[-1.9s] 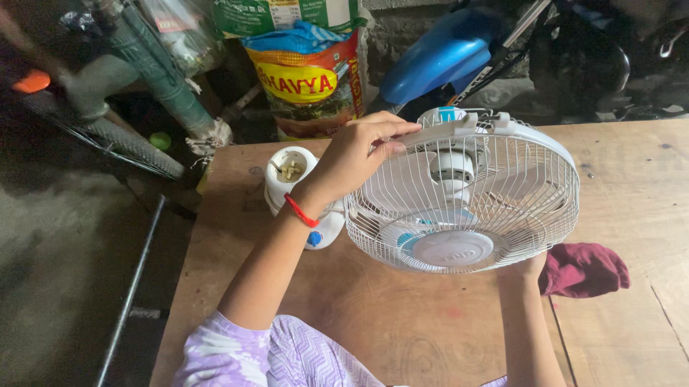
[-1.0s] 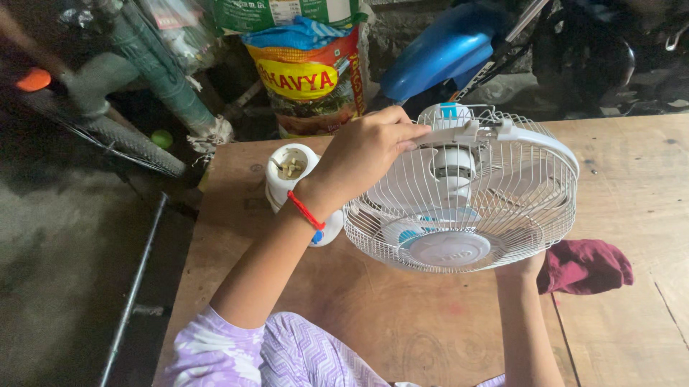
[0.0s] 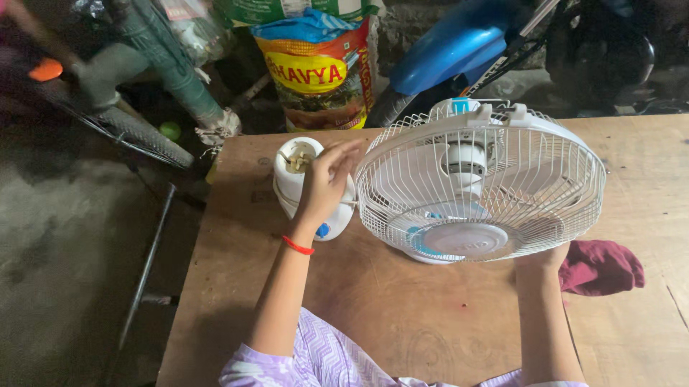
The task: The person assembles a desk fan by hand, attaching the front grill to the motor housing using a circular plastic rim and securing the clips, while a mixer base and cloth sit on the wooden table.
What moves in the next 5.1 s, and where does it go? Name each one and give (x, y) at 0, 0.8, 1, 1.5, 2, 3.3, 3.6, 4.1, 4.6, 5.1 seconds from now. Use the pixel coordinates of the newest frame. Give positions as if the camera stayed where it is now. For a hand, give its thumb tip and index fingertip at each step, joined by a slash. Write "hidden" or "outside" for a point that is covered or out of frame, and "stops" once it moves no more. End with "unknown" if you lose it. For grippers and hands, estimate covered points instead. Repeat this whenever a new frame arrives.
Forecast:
left hand: (353, 158)/(361, 141) (349, 183)/(354, 168) (349, 183)/(354, 168) (350, 186)/(354, 170) (347, 193)/(364, 181) (372, 210)/(392, 204) (368, 210)/(391, 203) (369, 206)/(394, 202) (370, 207)/(393, 204) (384, 213)/(395, 207)
right hand: (563, 210)/(552, 189) (557, 213)/(544, 192) (554, 214)/(543, 201) (557, 209)/(543, 190) (558, 207)/(539, 194) (543, 216)/(536, 204) (537, 219)/(541, 206) (539, 223)/(543, 212) (536, 220)/(542, 204) (535, 222)/(537, 209)

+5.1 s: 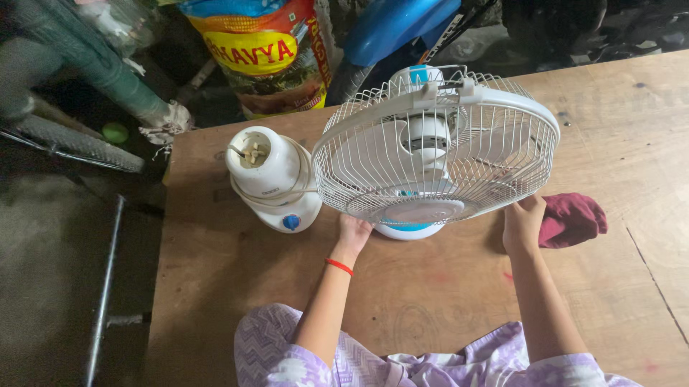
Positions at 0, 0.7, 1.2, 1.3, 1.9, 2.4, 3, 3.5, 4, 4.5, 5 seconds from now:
white desk fan with wire grill and plastic rim: (433, 152) (431, 154) (431, 155) (430, 155) (429, 156) (430, 158) (430, 158) (427, 167) stops
left hand: (356, 199)/(367, 191) (360, 194)/(383, 188) (365, 193)/(383, 190) (364, 194)/(382, 191) (361, 195)/(380, 190) (362, 197)/(383, 192) (358, 198)/(377, 191) (321, 162)/(307, 143) (438, 96)/(454, 67) (441, 92)/(466, 69) (448, 99)/(469, 89)
right hand: (504, 192)/(505, 178) (511, 189)/(514, 176) (554, 136)/(554, 125) (554, 139)/(552, 126) (510, 121)/(514, 82) (495, 111)/(478, 96) (488, 106)/(485, 95) (493, 109)/(491, 100) (494, 113)/(489, 101) (490, 118)/(486, 106) (490, 117)/(485, 102)

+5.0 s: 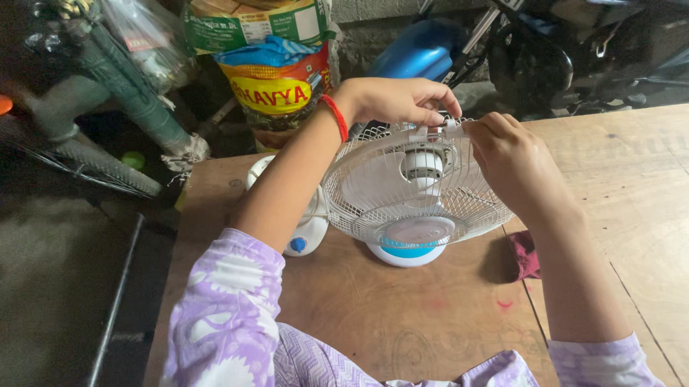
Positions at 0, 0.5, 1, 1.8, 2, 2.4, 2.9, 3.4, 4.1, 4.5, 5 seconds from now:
left hand: (439, 129)/(457, 121) (439, 125)/(452, 116) (412, 144)/(457, 119) (413, 144)/(454, 113) (414, 143)/(455, 109) (420, 139)/(460, 116) (425, 137)/(450, 119) (428, 134)/(444, 116) (427, 134)/(443, 115) (429, 135)/(452, 114) (428, 138)/(467, 121)
right hand: (473, 143)/(469, 131) (474, 140)/(467, 124) (477, 143)/(466, 128) (454, 138)/(450, 118) (449, 137)/(448, 122) (446, 139)/(445, 120) (458, 136)/(459, 123) (455, 135)/(455, 122) (446, 133)/(438, 120) (447, 137)/(453, 106) (473, 143)/(480, 120)

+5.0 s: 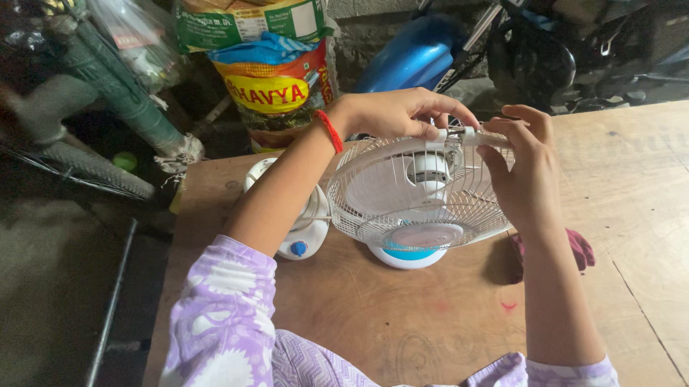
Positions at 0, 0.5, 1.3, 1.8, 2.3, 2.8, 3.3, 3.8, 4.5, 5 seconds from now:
right hand: (481, 150)/(489, 126) (473, 152)/(482, 140) (464, 147)/(464, 127) (454, 142)/(459, 133) (453, 146)/(453, 132) (456, 144)/(450, 131) (454, 142)/(446, 130) (451, 142)/(439, 128) (449, 141)/(435, 125) (447, 147)/(447, 122)

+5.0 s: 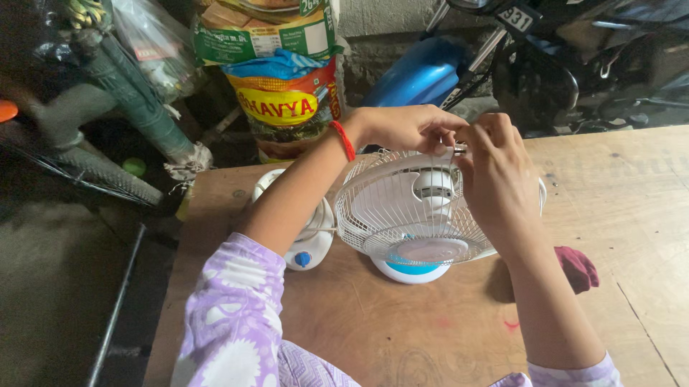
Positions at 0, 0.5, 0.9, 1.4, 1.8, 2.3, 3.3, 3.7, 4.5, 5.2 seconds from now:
left hand: (444, 159)/(477, 138) (441, 158)/(478, 140) (441, 157)/(477, 143) (439, 161)/(472, 142) (440, 162)/(469, 148) (439, 161)/(474, 139) (439, 160)/(471, 151) (439, 160)/(459, 153) (436, 160)/(463, 138) (434, 157)/(463, 136)
right hand: (458, 161)/(458, 137) (459, 159)/(454, 140) (457, 152)/(450, 142) (452, 155)/(447, 145) (451, 161)/(444, 143) (451, 157)/(446, 147) (488, 158)/(479, 144) (480, 158)/(477, 149) (483, 157)/(474, 149) (475, 157)/(472, 151)

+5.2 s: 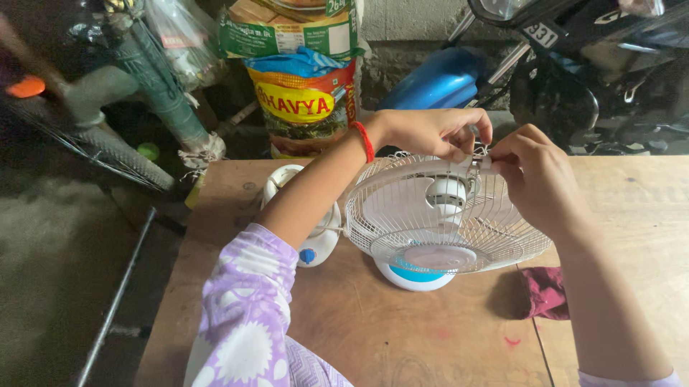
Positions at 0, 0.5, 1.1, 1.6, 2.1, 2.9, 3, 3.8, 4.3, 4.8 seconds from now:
left hand: (455, 161)/(485, 143) (453, 164)/(482, 146) (455, 163)/(488, 155) (457, 162)/(496, 148) (456, 160)/(481, 144) (441, 166)/(442, 151) (438, 164)/(441, 148) (476, 181)/(458, 152) (509, 167)/(465, 145) (498, 159)/(467, 149)
right hand: (497, 164)/(494, 157) (500, 167)/(498, 160) (497, 170)/(498, 154) (504, 178)/(502, 160) (500, 172)/(500, 158) (500, 170)/(499, 152) (503, 169)/(499, 151) (501, 166)/(503, 155) (509, 168)/(507, 157) (518, 172)/(516, 158)

